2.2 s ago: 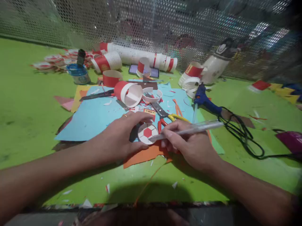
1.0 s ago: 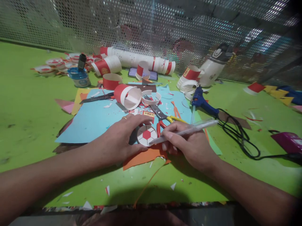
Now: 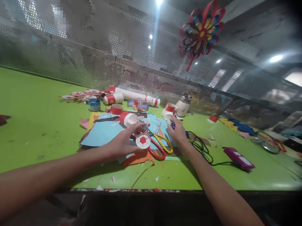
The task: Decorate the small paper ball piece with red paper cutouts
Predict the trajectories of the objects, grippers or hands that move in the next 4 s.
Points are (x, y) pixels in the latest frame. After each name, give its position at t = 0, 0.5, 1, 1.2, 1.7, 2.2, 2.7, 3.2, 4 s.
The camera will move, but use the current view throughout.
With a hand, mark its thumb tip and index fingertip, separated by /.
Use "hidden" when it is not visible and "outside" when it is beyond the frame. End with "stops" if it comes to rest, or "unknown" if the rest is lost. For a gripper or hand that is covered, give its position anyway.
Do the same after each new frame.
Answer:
round paper soccer ball piece: (143, 141) (142, 142) (144, 142) (144, 142) (145, 142) (140, 141) (134, 134) (122, 135) (119, 135)
silver pen: (170, 123) hidden hidden hidden hidden hidden (160, 127) stops
left hand: (143, 148)/(148, 125) (142, 148)/(148, 129) (143, 150)/(147, 127) (144, 148)/(149, 127) (144, 149)/(148, 136) (143, 149)/(139, 139) (137, 139)/(134, 132) (121, 139)/(122, 132) (102, 108)/(100, 107)
right hand: (169, 126)/(170, 116) (166, 125)/(164, 122) (150, 136)/(152, 147) (149, 136)/(152, 147) (150, 136)/(152, 147) (161, 128)/(160, 134) (174, 120)/(171, 121) (169, 126)/(166, 122) (163, 129)/(160, 127)

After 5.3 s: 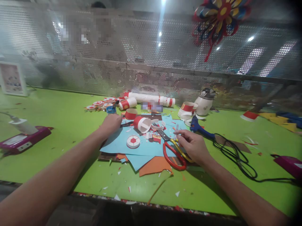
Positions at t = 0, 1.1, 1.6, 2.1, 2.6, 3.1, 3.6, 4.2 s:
scissors with red and yellow handles: (166, 138) (166, 138) (166, 138) (166, 138) (167, 139) (176, 140) (178, 140) (180, 139)
small red paper cutout: hidden hidden (152, 131) (158, 148) (156, 145) (157, 147) (153, 139) (154, 141)
left hand: (123, 125)/(122, 120) (120, 115)/(117, 115) (154, 133)/(149, 136) (164, 150)/(157, 155) (158, 148)/(156, 149) (161, 149)/(158, 152) (156, 141)/(153, 141) (157, 143)/(153, 144)
right hand: (178, 136)/(174, 136) (179, 136)/(174, 135) (188, 131)/(184, 129) (182, 141)/(180, 143) (179, 157)/(170, 140) (186, 153)/(176, 141) unknown

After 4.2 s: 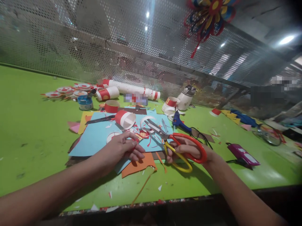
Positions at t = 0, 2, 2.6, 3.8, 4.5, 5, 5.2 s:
scissors with red and yellow handles: (165, 136) (176, 139) (175, 135) (173, 156) stops
small red paper cutout: (138, 140) hidden (145, 157) (140, 139) stops
left hand: (143, 142)/(138, 142) (145, 167)/(138, 173) (144, 155)/(142, 163) (143, 140)/(143, 144) (143, 141)/(142, 146) stops
right hand: (176, 151)/(172, 150) (180, 149)/(173, 141) (181, 149)/(175, 137) (174, 173)/(167, 154) (176, 169)/(166, 157) (174, 168)/(164, 158) (173, 167)/(163, 157)

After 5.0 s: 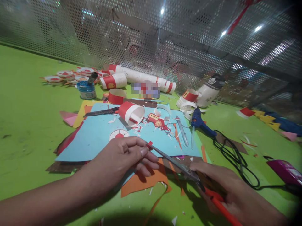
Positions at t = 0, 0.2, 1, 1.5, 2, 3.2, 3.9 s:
scissors with red and yellow handles: (194, 177) (194, 178) (202, 180) (204, 186) (202, 189) (200, 192) (202, 186)
small red paper cutout: (150, 144) (150, 145) (152, 158) (148, 147) (150, 148) (149, 154) (142, 142)
left hand: (153, 148)/(152, 156) (154, 147)/(153, 157) (161, 160)/(154, 168) (153, 149)/(152, 156) (156, 151)/(152, 156) (155, 156)/(152, 162) (147, 148)/(143, 146)
right hand: (196, 191)/(181, 172) (195, 190)/(179, 171) (202, 190)/(181, 168) (217, 209)/(197, 179) (211, 212)/(190, 182) (204, 209)/(186, 187) (202, 195)/(183, 175)

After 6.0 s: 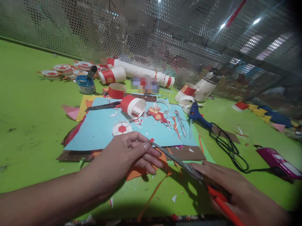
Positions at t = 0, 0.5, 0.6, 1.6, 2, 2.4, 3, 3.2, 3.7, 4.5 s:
small red paper cutout: (151, 141) (151, 140) (151, 141) (152, 140) (151, 141) (149, 141) (148, 147) (150, 147) (151, 142) (150, 145)
left hand: (159, 143)/(151, 148) (158, 142)/(151, 146) (157, 142)/(151, 146) (156, 141)/(152, 147) (156, 142)/(152, 148) (155, 144)/(150, 151) (151, 144)/(150, 150) (154, 144)/(151, 154) (155, 140)/(154, 149) (156, 145)/(153, 153)
right hand: (208, 193)/(189, 170) (207, 193)/(187, 169) (207, 192)/(187, 168) (203, 187)/(186, 168) (203, 187)/(186, 170) (196, 184)/(182, 175) (194, 183)/(181, 173) (197, 183)/(182, 169) (210, 196)/(192, 172) (213, 197)/(193, 172)

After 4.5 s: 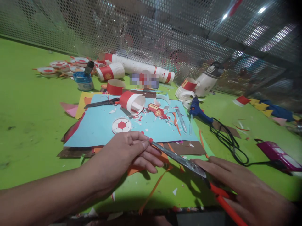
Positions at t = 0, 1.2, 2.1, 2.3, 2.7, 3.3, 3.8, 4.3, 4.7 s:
scissors with red and yellow handles: (198, 170) (196, 171) (195, 172) (195, 172) (194, 171) (193, 171) (193, 170) (191, 169) (193, 162)
left hand: (156, 140)/(153, 148) (154, 139)/(150, 144) (155, 138)/(150, 146) stops
right hand: (213, 190)/(194, 166) (202, 184)/(186, 167) (203, 186)/(187, 165) (203, 186)/(187, 166) (205, 187)/(187, 164) (202, 186)/(187, 165) (201, 185)/(187, 165) (200, 184)/(185, 165) (197, 173)/(182, 157)

